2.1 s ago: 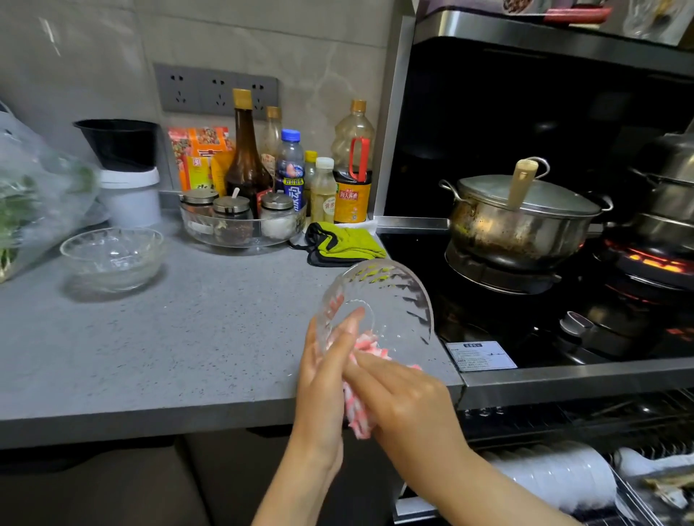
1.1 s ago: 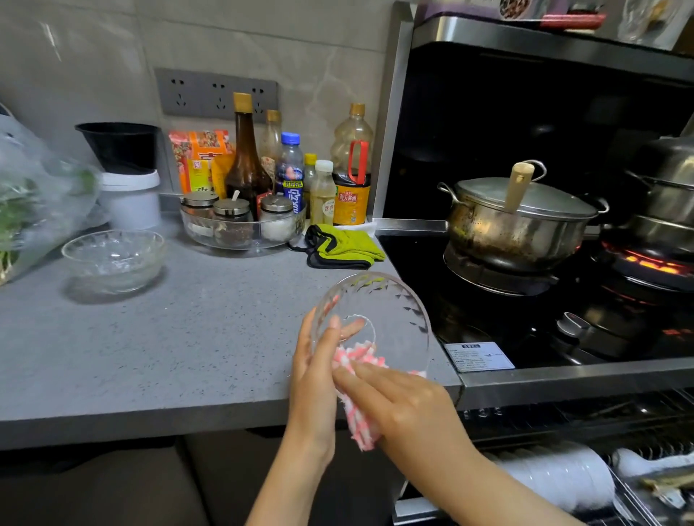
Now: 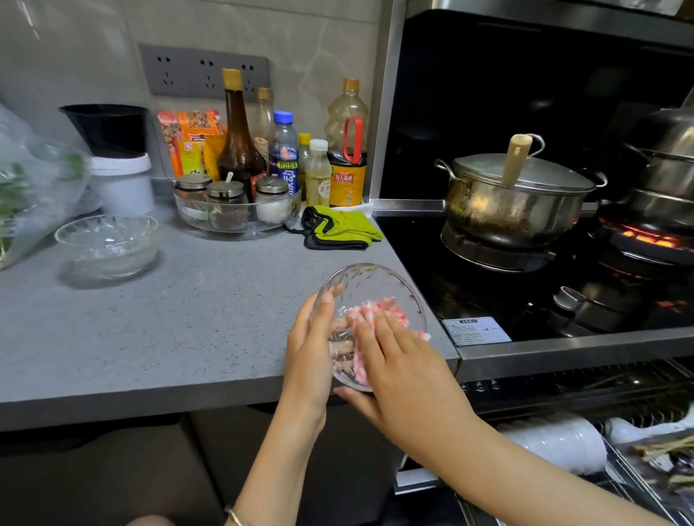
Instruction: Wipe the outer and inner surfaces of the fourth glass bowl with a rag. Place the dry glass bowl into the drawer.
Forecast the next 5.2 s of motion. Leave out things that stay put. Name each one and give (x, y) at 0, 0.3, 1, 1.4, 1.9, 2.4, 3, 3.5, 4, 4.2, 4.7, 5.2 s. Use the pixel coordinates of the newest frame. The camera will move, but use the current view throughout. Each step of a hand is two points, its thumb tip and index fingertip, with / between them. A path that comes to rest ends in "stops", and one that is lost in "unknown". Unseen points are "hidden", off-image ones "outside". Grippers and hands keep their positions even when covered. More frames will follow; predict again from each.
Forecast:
clear patterned glass bowl: (369, 325) (360, 325) (336, 303) (347, 306) (337, 294) (338, 277) (343, 277) (297, 293) (471, 319) (586, 356) (682, 433) (628, 491)
pink and white striped rag: (376, 336) (347, 329) (378, 305) (403, 302) (391, 261) (364, 275) (370, 267) (396, 311) stops
left hand: (332, 295)/(351, 285) (324, 294)/(343, 283) (279, 276)/(336, 282) (291, 277)/(332, 277) (296, 270)/(323, 271) (305, 251)/(335, 256) (306, 250)/(329, 253) (258, 274)/(275, 278) (421, 290)/(437, 295) (520, 332)/(533, 348) (592, 456)/(557, 429) (564, 521)/(521, 485)
right hand: (336, 384)/(365, 324) (336, 391)/(340, 318) (333, 336)/(345, 315) (379, 294)/(372, 302) (378, 270)/(368, 223) (361, 293)/(350, 242) (369, 274)/(353, 229) (383, 322)/(373, 294) (508, 327)/(463, 307) (611, 379)/(555, 342) (689, 449)/(667, 425) (619, 490)/(603, 480)

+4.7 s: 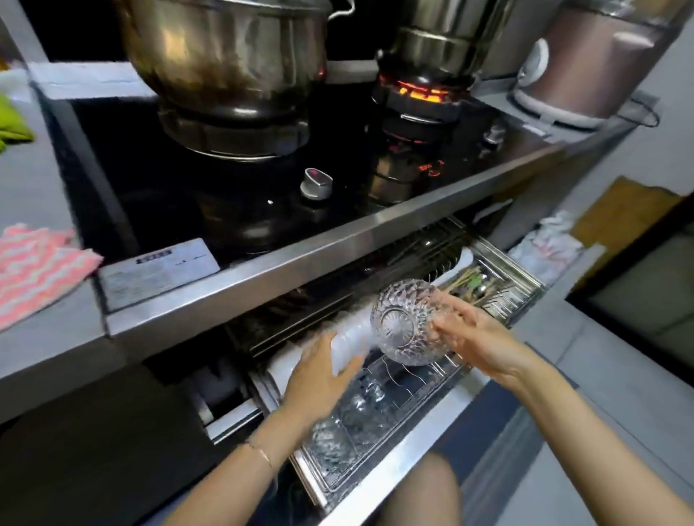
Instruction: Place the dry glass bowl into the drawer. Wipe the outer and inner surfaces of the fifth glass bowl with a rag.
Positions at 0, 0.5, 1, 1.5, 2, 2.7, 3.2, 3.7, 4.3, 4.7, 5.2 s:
clear patterned glass bowl: (411, 322) (399, 364) (383, 378) (381, 381) (377, 394) (377, 394) hidden hidden hidden hidden hidden
pink and white striped rag: (39, 271) (39, 271) (39, 271) (39, 271) (39, 271) (39, 271) (48, 261) outside outside outside outside
left hand: (364, 351)/(341, 330) (359, 406)/(329, 384) (360, 398)/(334, 365) (358, 398)/(332, 361) (339, 374)/(336, 356) outside outside unknown
right hand: (428, 324)/(421, 298) (400, 358)/(393, 350) (377, 374)/(381, 374) (372, 366)/(377, 370) (404, 315)/(395, 310) outside outside outside unknown

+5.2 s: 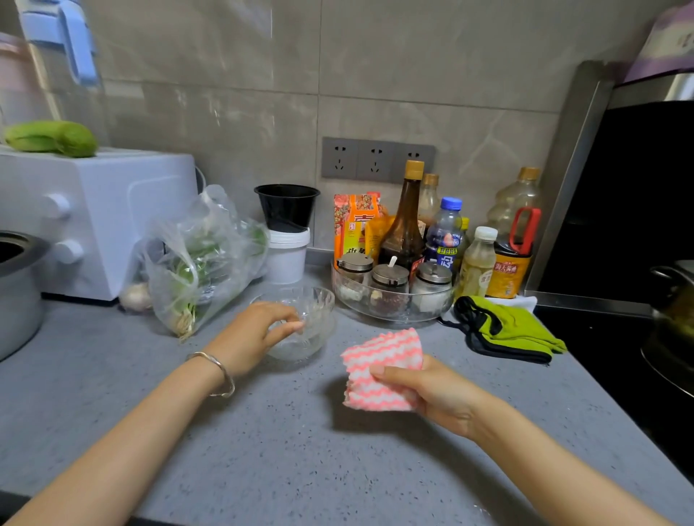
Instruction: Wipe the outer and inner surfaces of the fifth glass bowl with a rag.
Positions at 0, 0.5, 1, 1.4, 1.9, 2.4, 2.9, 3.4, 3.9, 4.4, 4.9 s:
clear patterned glass bowl: (296, 319) (436, 314) (609, 376) (661, 441) (684, 485) outside outside outside outside outside (687, 509)
pink and white striped rag: (383, 371) (550, 347) (645, 368) (677, 412) (673, 441) outside outside outside outside outside outside
left hand: (308, 322)/(298, 335) (433, 290)/(435, 323) (607, 320)/(632, 372) (632, 366)/(689, 449) outside outside outside outside outside/(663, 508) outside outside
right hand: (369, 377)/(361, 367) (568, 322)/(529, 316) (685, 374)/(625, 360) outside outside outside outside outside outside outside outside

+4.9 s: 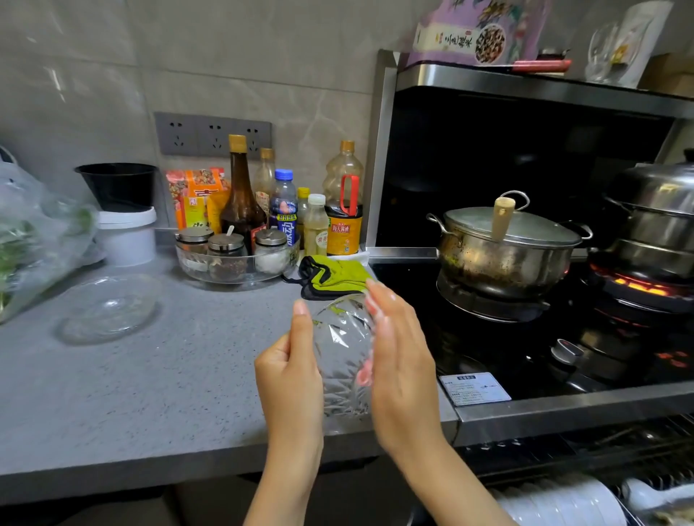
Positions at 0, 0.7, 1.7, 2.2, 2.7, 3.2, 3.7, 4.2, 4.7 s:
clear patterned glass bowl: (345, 356) (358, 362) (327, 372) (348, 371) (357, 379) (342, 363) (354, 358) stops
pink and white striped rag: (371, 342) (412, 337) (342, 341) (408, 350) (396, 343) (378, 346) (406, 333) (403, 361) (375, 401)
left hand: (309, 304)/(311, 371) (301, 302)/(332, 351) (300, 317)/(337, 376) (286, 318)/(326, 334) (310, 301)/(300, 372) (282, 311)/(304, 383) (291, 303)/(319, 332) (313, 314)/(361, 331) (334, 356)/(333, 342)
right hand: (378, 315)/(354, 280) (392, 289)/(392, 342) (342, 340)/(324, 302) (385, 302)/(384, 350) (394, 296)/(369, 342) (393, 318)/(366, 279) (395, 291)/(375, 304) (412, 311)/(403, 379) (346, 373)/(338, 390)

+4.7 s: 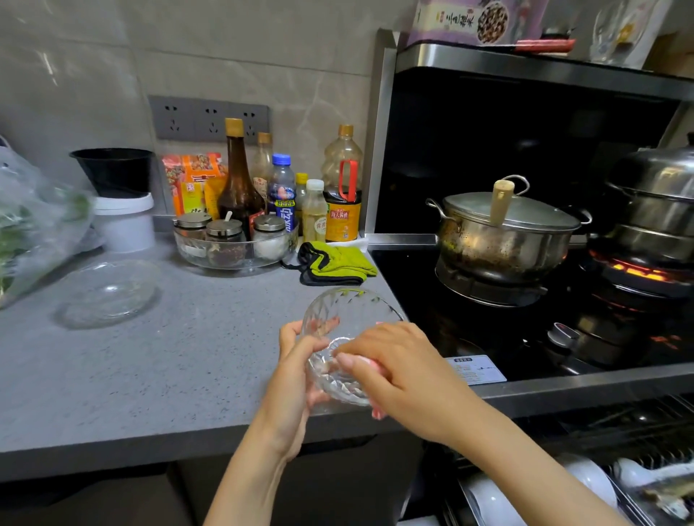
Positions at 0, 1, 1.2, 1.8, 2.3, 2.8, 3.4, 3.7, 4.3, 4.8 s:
clear patterned glass bowl: (352, 343) (354, 336) (343, 342) (337, 340) (336, 338) (338, 337) (331, 357) (339, 354) (334, 364) (350, 370)
pink and white striped rag: (372, 380) (338, 396) (334, 393) (345, 384) (331, 390) (328, 390) (341, 399) (324, 404) (357, 383) (336, 397)
left hand: (331, 337)/(330, 324) (325, 332)/(330, 310) (295, 318)/(316, 302) (317, 319)/(323, 299) (331, 330)/(326, 312) (318, 333)/(331, 317) (292, 328)/(315, 314) (310, 343)/(326, 325) (300, 327)/(322, 316) (321, 329)/(343, 327)
right hand: (343, 352)/(336, 370) (341, 396)/(314, 375) (344, 408)/(317, 383) (348, 401)/(326, 377) (336, 421)/(306, 384) (328, 417)/(305, 379) (331, 428)/(319, 393) (319, 416)/(302, 392) (366, 392)/(341, 371) (330, 467)/(320, 387)

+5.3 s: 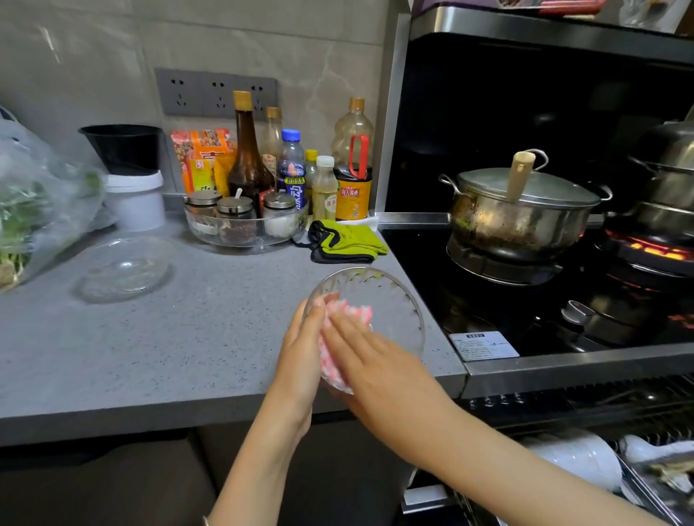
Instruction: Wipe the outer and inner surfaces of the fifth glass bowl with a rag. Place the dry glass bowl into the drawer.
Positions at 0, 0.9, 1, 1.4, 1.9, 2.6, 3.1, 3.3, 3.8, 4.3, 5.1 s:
clear patterned glass bowl: (364, 329) (349, 279) (345, 283) (326, 286) (331, 280) (335, 278) (323, 297) (333, 306) (552, 389) (673, 465) outside
pink and white striped rag: (342, 339) (403, 268) (395, 277) (408, 239) (361, 258) (344, 282) (401, 306) (409, 334) (411, 334) (411, 334) hidden
left hand: (324, 298)/(346, 291) (292, 252)/(330, 257) (295, 260)/(326, 263) (289, 257)/(314, 255) (303, 253)/(335, 256) (291, 253)/(328, 253) (279, 272)/(301, 287) (289, 280)/(309, 297) (516, 362)/(531, 376) (592, 470)/(560, 439) (575, 505)/(537, 458)
right hand: (343, 403)/(334, 327) (381, 263)/(363, 262) (385, 260)/(361, 267) (382, 255)/(379, 228) (345, 278)/(338, 220) (328, 302)/(308, 259) (395, 303)/(384, 288) (412, 332)/(392, 314) (628, 406)/(571, 367) outside/(683, 439) (622, 507)/(612, 505)

